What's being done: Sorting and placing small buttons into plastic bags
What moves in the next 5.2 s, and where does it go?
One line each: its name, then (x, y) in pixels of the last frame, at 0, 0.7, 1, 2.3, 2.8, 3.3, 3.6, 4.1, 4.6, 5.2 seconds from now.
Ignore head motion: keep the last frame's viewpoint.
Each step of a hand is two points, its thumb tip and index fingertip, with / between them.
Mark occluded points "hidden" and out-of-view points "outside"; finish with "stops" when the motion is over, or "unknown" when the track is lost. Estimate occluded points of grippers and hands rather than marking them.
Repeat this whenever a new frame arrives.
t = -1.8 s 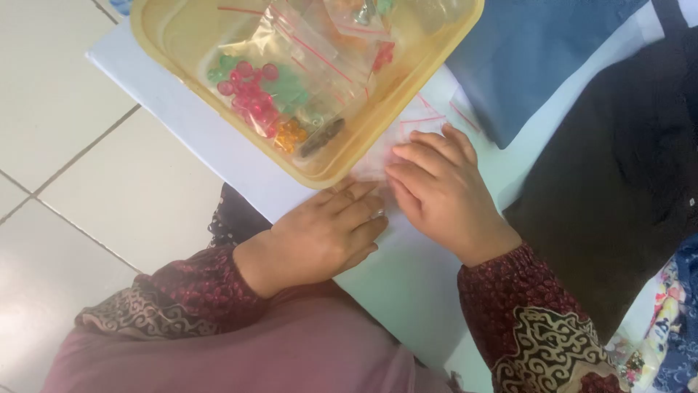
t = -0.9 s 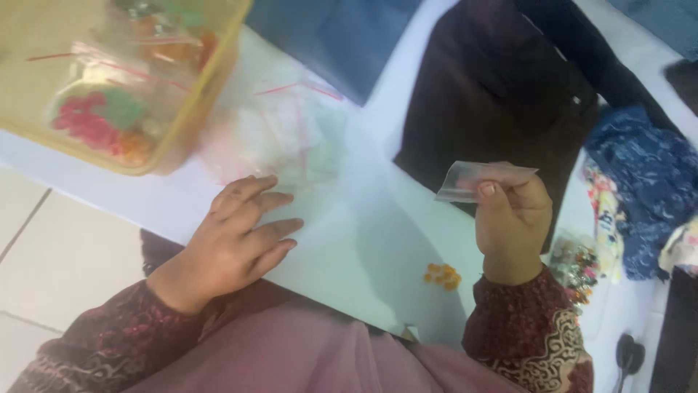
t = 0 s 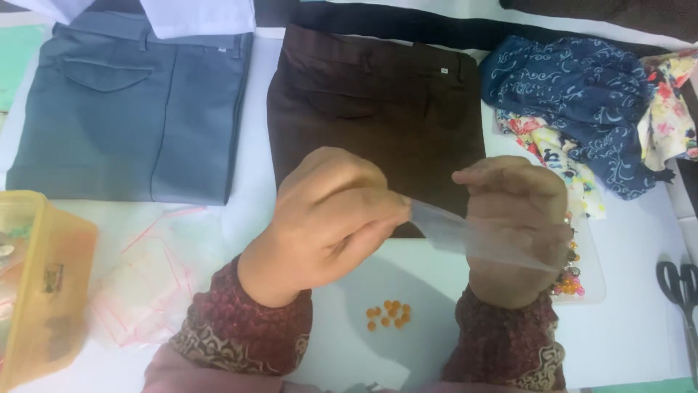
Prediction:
small clear zip bag: (474, 236) (424, 207) (416, 200) (427, 179) (428, 167) (432, 143) (411, 149) (399, 159) (405, 167) (418, 187)
left hand: (394, 202)/(406, 207) (368, 186)/(397, 194) (408, 192)/(408, 170) (410, 194)/(391, 201) (422, 200)/(422, 199) (417, 190)/(418, 198) (422, 201)/(415, 197) (425, 198)/(430, 200) (430, 198)/(426, 200) (409, 204)/(411, 213)
right hand: (568, 228)/(503, 177) (466, 201)/(458, 199) (449, 198)/(442, 195) (446, 194)/(460, 202) (423, 199)/(424, 211) (403, 210)/(421, 194) (400, 202)/(417, 198) (414, 211)/(426, 194) (443, 196)/(437, 189) (453, 184)/(449, 186)

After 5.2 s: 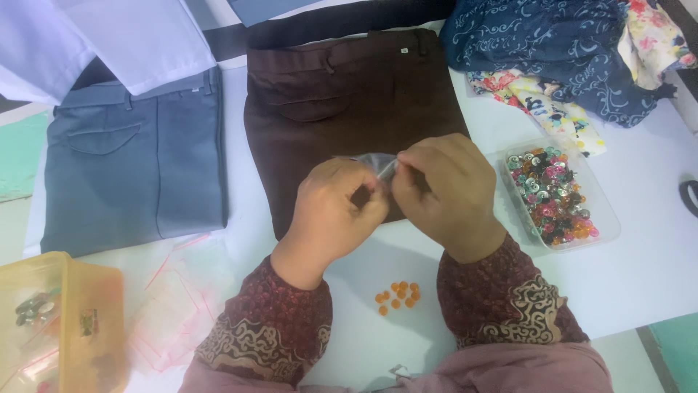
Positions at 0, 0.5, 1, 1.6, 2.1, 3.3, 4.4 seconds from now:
small clear zip bag: (374, 166) (369, 145) (394, 146) (393, 157) (381, 180) (338, 286) (326, 291)
left hand: (374, 184)/(374, 192) (363, 175)/(366, 182) (352, 168)/(347, 155) (352, 154)/(345, 142) (409, 176)/(404, 155) (346, 296)/(348, 263) (343, 297)/(331, 275)
right hand: (404, 154)/(399, 158) (395, 162)/(386, 162) (436, 155)/(431, 150) (420, 167)/(423, 172) (399, 178)/(406, 182) (425, 280)/(422, 282) (427, 284)/(419, 282)

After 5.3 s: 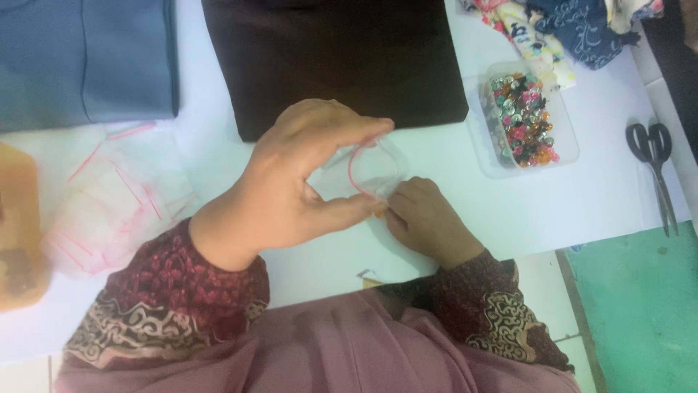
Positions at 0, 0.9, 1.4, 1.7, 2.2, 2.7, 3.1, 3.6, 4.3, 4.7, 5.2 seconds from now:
small clear zip bag: (362, 170) (349, 136) (340, 105) (331, 172) (301, 185) (313, 187) (286, 162) (291, 176) (278, 171) (296, 178) (319, 195)
orange button: (372, 197) (372, 197) (372, 197) (371, 196) (369, 195) (370, 170) hidden hidden hidden hidden hidden
left hand: (388, 199)/(384, 130) (379, 177)/(391, 89) (369, 141)/(379, 64) (356, 208)/(364, 147) (320, 197)/(320, 161) (331, 204)/(330, 165) (304, 172)/(293, 135) (310, 193)/(302, 147) (301, 177)/(290, 140) (312, 192)/(304, 150) (333, 214)/(331, 173)
right hand: (389, 211)/(396, 216) (429, 132)/(416, 132) (438, 132)/(467, 113) (420, 159)/(443, 120) (383, 201)/(370, 200) (373, 173)/(365, 164) (370, 175)/(364, 168) (371, 191)/(366, 200) (371, 178)/(366, 170) (386, 203)/(376, 215) (362, 186)/(356, 184)

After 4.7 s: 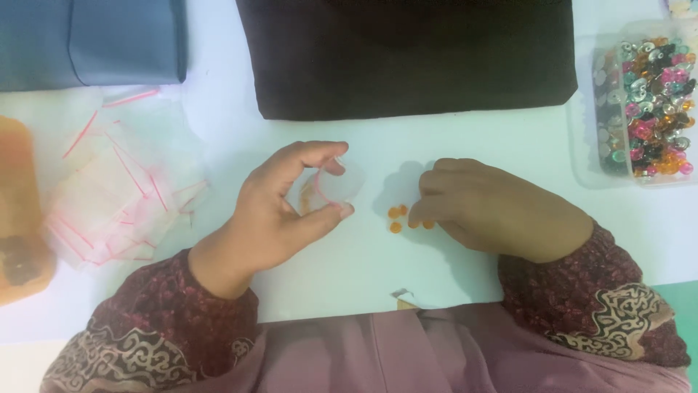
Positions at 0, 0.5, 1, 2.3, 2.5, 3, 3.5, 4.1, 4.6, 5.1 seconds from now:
small clear zip bag: (327, 188) (355, 206) (334, 201) (354, 234) (339, 208) (364, 221) (305, 150) (381, 231) (334, 187) (336, 189)
orange button: (401, 210) (401, 210) (401, 210) (401, 210) (401, 210) (415, 224) hidden hidden hidden hidden
orange button: (413, 224) (413, 224) (413, 224) (413, 224) (413, 224) (413, 224) (413, 224) (391, 231) hidden hidden
left hand: (346, 205)/(340, 151) (370, 229)/(373, 179) (357, 225)/(352, 166) (370, 263)/(376, 207) (363, 233)/(361, 178) (381, 243)/(380, 194) (324, 164)/(309, 115) (389, 255)/(401, 209) (351, 212)/(346, 153) (357, 212)/(356, 159)
right hand: (437, 213)/(423, 228) (414, 208)/(407, 206) (430, 254)/(428, 224) (425, 190)/(421, 179) (413, 213)/(412, 211) (411, 215)/(417, 203) (418, 246)/(422, 230) (400, 252)/(403, 220) (416, 222)/(375, 224) (412, 209)/(398, 217)

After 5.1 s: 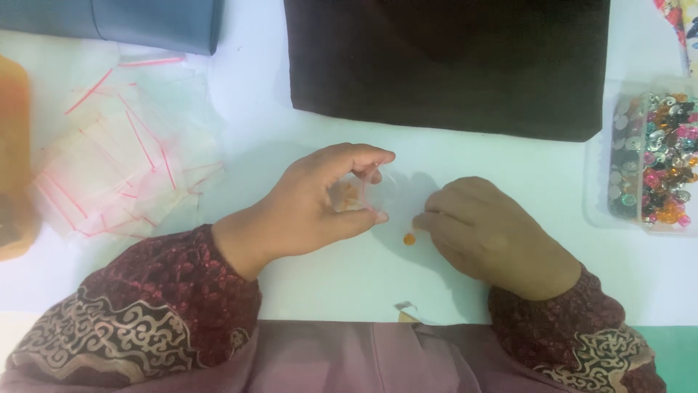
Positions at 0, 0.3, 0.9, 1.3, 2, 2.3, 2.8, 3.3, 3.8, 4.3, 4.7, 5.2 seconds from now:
small clear zip bag: (362, 190) (366, 195) (364, 192) (394, 226) (375, 189) (394, 205) (468, 85) (553, 36) outside outside outside (520, 63)
left hand: (380, 216)/(389, 162) (382, 222)/(390, 167) (379, 216)/(387, 165) (402, 248)/(417, 206) (386, 211)/(392, 161) (404, 229)/(413, 178) (494, 192)/outside (504, 110)/(484, 95) (489, 79)/outside outside outside (476, 0)/outside
right hand: (432, 221)/(418, 227) (421, 232)/(410, 218) (444, 231)/(427, 222) (428, 246)/(434, 244) (441, 218)/(437, 219) (421, 238)/(436, 213) (543, 115)/(566, 120) outside unknown

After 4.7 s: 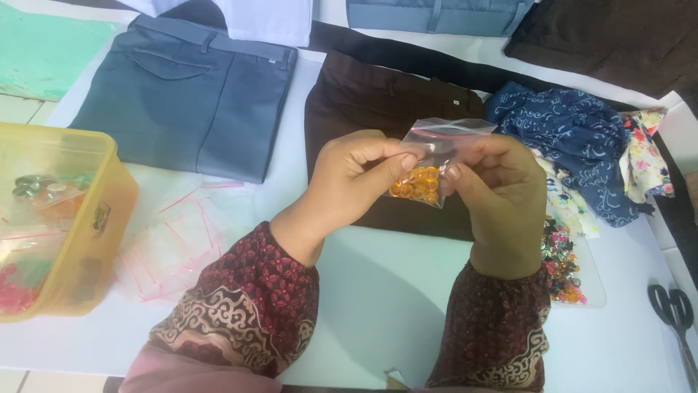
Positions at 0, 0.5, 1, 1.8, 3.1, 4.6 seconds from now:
small clear zip bag: (434, 163) (428, 184) (426, 176) (418, 183) (419, 179) (372, 243)
left hand: (411, 159)/(422, 154) (410, 166)/(414, 156) (408, 162)/(414, 152) (405, 156)/(415, 153) (402, 150)/(402, 156) (341, 230)/(341, 195)
right hand: (449, 167)/(456, 150) (444, 171)/(446, 169) (445, 174)/(445, 170) (462, 167)/(464, 165) (441, 179)/(442, 174) (377, 257)/(392, 208)

